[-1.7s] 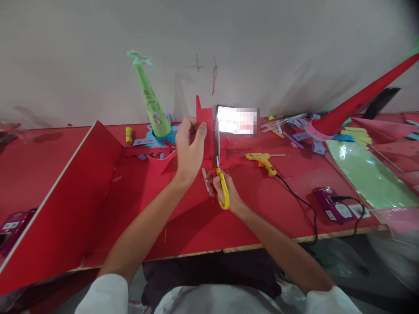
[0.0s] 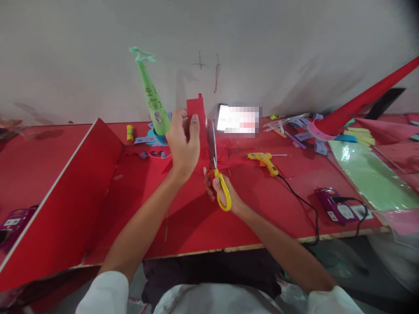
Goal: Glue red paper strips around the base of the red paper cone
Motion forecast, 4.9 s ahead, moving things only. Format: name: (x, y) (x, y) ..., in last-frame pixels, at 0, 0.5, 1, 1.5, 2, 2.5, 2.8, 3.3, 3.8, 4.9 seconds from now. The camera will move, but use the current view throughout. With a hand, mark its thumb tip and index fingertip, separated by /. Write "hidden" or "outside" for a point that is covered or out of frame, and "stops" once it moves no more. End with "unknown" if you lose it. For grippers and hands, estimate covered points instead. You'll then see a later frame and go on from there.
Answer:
scissors with yellow and red handles: (217, 174) (213, 175) (209, 173) (185, 201) (180, 205) (179, 203) (180, 198) stops
red paper strip: (198, 126) (189, 119) (171, 104) (172, 98) (212, 154) (214, 152) (214, 151) (212, 150) (215, 151) (220, 164)
left hand: (199, 114)/(192, 125) (189, 109)/(184, 122) (171, 91)/(165, 114) (171, 85)/(165, 116) (220, 149)/(221, 151) (216, 145)/(216, 151) (217, 143)/(215, 151) (215, 142)/(212, 148) (217, 143)/(217, 147) (213, 166)/(216, 167)
right hand: (214, 178)/(209, 187) (210, 182)/(210, 188) (200, 180)/(210, 186) (185, 209)/(193, 197) (186, 209)/(192, 197) (188, 209)/(191, 195) (188, 206)/(190, 191) (215, 171)/(210, 170) (227, 154)/(220, 155) (231, 154)/(225, 158)

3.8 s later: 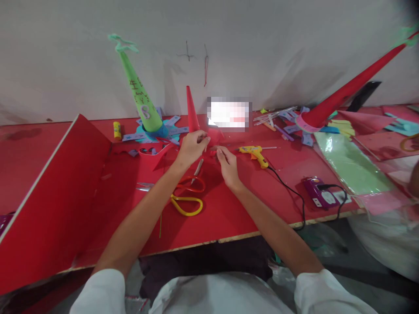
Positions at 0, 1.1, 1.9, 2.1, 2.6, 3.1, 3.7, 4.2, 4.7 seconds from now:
red paper strip: (206, 147) (212, 159) (210, 164) (209, 164) (212, 153) (211, 150) (204, 145) (202, 146) (220, 135)
left hand: (208, 138)/(208, 142) (205, 161)/(208, 163) (205, 149)/(211, 150) (205, 151)/(210, 152) (211, 145)/(213, 142) (214, 139)/(220, 136) (206, 121)/(208, 122) (202, 114)/(202, 118) (216, 161)/(226, 168)
right hand: (218, 149)/(212, 150) (222, 149)/(217, 153) (221, 149)/(221, 147) (218, 155)/(215, 154) (215, 152)/(214, 155) (214, 154)/(216, 159) (199, 172)/(205, 178) (202, 170)/(208, 176) (218, 157)/(222, 168)

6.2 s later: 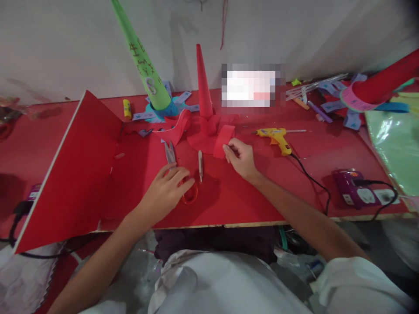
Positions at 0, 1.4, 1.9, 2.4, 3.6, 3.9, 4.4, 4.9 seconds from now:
red paper strip: (223, 141) (207, 154) (223, 174) (224, 170) (224, 174) stops
yellow hot glue gun: (277, 138) (277, 138) (277, 138) (277, 138) (242, 138) stops
left hand: (181, 183)/(191, 181) (213, 145)/(216, 131) (222, 166)/(228, 163) (213, 163)/(218, 162) (216, 175)/(228, 173) (214, 169)/(223, 168) (216, 175)/(221, 174) (216, 174)/(221, 174)
right hand: (223, 145)/(229, 154) (223, 155)/(226, 165) (221, 148)/(218, 146) (260, 129)/(263, 134) (240, 148)/(246, 142) (246, 148)/(249, 140) (246, 149)/(247, 145) (249, 148)/(251, 149)

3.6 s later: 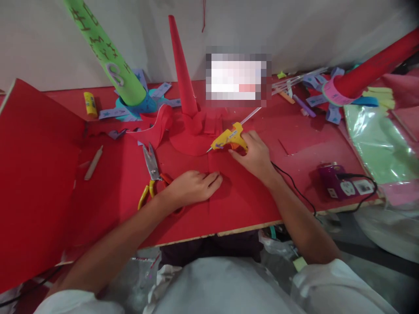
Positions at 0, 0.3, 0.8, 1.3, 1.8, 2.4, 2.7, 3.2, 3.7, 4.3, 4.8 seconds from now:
yellow hot glue gun: (232, 138) (233, 139) (233, 140) (233, 140) (236, 140) (236, 142) (236, 141) (236, 138) (237, 139) (254, 135) (254, 139)
right hand: (230, 149)/(236, 142) (236, 148)/(238, 139) (236, 149)/(237, 145) (239, 148)/(241, 149) (245, 148)/(245, 148) (245, 148)/(243, 148) (244, 148)/(243, 148) (241, 148)/(240, 142) (240, 149)/(242, 140) (257, 132)/(260, 141) (252, 135)/(248, 141)

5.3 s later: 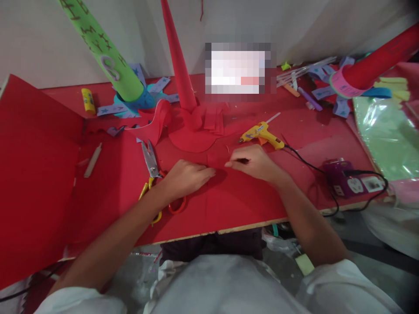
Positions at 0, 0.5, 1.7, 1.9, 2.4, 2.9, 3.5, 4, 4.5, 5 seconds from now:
red paper strip: (213, 178) (213, 178) (213, 178) (212, 178) (212, 177) (213, 176) (215, 175) (217, 178) (217, 171) (220, 167)
yellow hot glue gun: (260, 133) (259, 132) (294, 112) (285, 124) (270, 128) stops
left hand: (210, 173)/(210, 174) (207, 172)/(209, 173) (206, 172)/(208, 174) (206, 172)/(208, 174) (206, 171)/(208, 172) (206, 170)/(209, 173) (206, 169)/(211, 168) (214, 184)/(213, 183) (213, 177)/(210, 179) (214, 180)/(206, 183)
right hand: (224, 165)/(234, 170) (252, 134)/(259, 140) (291, 121)/(291, 112) (285, 123)/(287, 124) (244, 140)/(244, 143) (218, 228)/(207, 220) (207, 206)/(208, 207) (219, 186)/(219, 183) (224, 189)/(215, 164) (226, 157)/(230, 165)

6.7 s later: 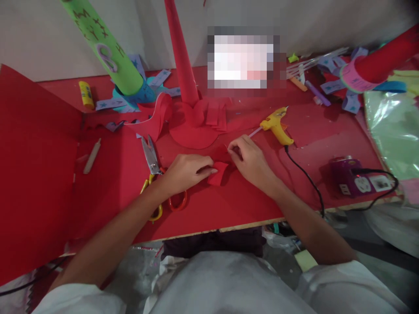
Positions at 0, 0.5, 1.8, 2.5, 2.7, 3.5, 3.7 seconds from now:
red paper strip: (219, 171) (215, 163) (214, 158) stops
left hand: (215, 170)/(207, 172) (213, 161)/(210, 161) (216, 158)/(198, 164) (216, 157)/(196, 165) (216, 157)/(197, 165) (212, 154)/(203, 161) (213, 153)/(203, 162)
right hand: (232, 151)/(230, 153) (227, 148)/(231, 152) (226, 149)/(229, 151) (225, 152)/(228, 153) (225, 152)/(228, 155) (229, 149)/(223, 151) (219, 158)/(218, 152)

